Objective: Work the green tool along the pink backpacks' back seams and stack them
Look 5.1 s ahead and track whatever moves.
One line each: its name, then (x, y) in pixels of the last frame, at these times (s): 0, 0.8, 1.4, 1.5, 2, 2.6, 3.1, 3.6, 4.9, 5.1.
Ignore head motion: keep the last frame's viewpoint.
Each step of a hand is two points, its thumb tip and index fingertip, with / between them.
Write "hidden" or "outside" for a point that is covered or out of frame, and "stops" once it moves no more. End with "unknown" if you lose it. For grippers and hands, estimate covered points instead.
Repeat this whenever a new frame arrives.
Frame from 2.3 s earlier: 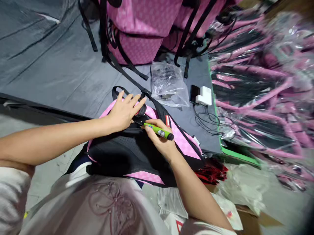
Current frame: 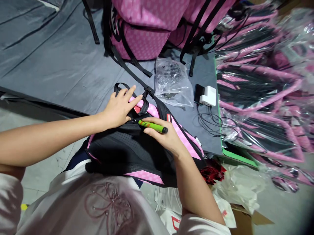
green pen-shaped tool: (153, 127) (143, 124) (142, 122) (146, 123) (146, 124) (145, 125) (144, 129) (141, 135) (120, 125) (123, 124)
pink and black backpack: (145, 145) (141, 144) (141, 144) (141, 143) (142, 143) (144, 145) (150, 147) (155, 150) (152, 146) (153, 141)
left hand: (129, 117)/(141, 96) (129, 116)/(140, 96) (128, 116)/(139, 96) (128, 116)/(139, 96) (128, 116)/(139, 96) (121, 120)/(141, 96) (117, 116)/(141, 97) (114, 116)/(137, 96) (110, 114)/(124, 93) (110, 115)/(125, 94)
right hand: (141, 128)/(141, 122) (137, 126)/(133, 123) (135, 123)/(135, 122) (136, 121)/(137, 122) (137, 119)/(137, 123) (138, 121)/(137, 125) (137, 125)/(137, 128) (134, 131)/(134, 131) (117, 127)/(114, 122) (119, 126)/(114, 121)

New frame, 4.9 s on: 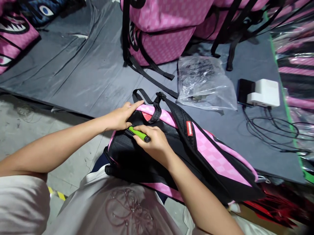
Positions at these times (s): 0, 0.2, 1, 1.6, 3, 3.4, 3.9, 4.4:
pink and black backpack: (177, 160) (178, 155) (181, 154) (186, 156) (188, 158) (190, 157) (187, 157) (187, 157)

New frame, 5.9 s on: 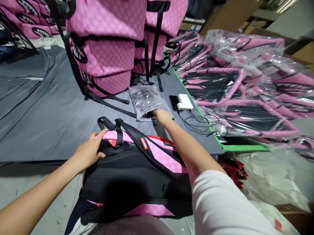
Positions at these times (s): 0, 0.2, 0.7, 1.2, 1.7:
green pen-shaped tool: (172, 118) (179, 119) (131, 146) (142, 147) (135, 147)
pink and black backpack: (140, 173) (141, 176) (135, 184) (134, 187) (130, 185)
small black and pink tag: (152, 114) (158, 114) (119, 147) hidden hidden
left hand: (103, 152)/(105, 130) (103, 152)/(106, 130) (104, 155)/(105, 130) (107, 166)/(91, 141) (105, 166)/(91, 146)
right hand: (155, 117)/(155, 115) (163, 114)/(161, 114) (129, 147)/(122, 145) (120, 156)/(120, 157) (117, 157)/(119, 159)

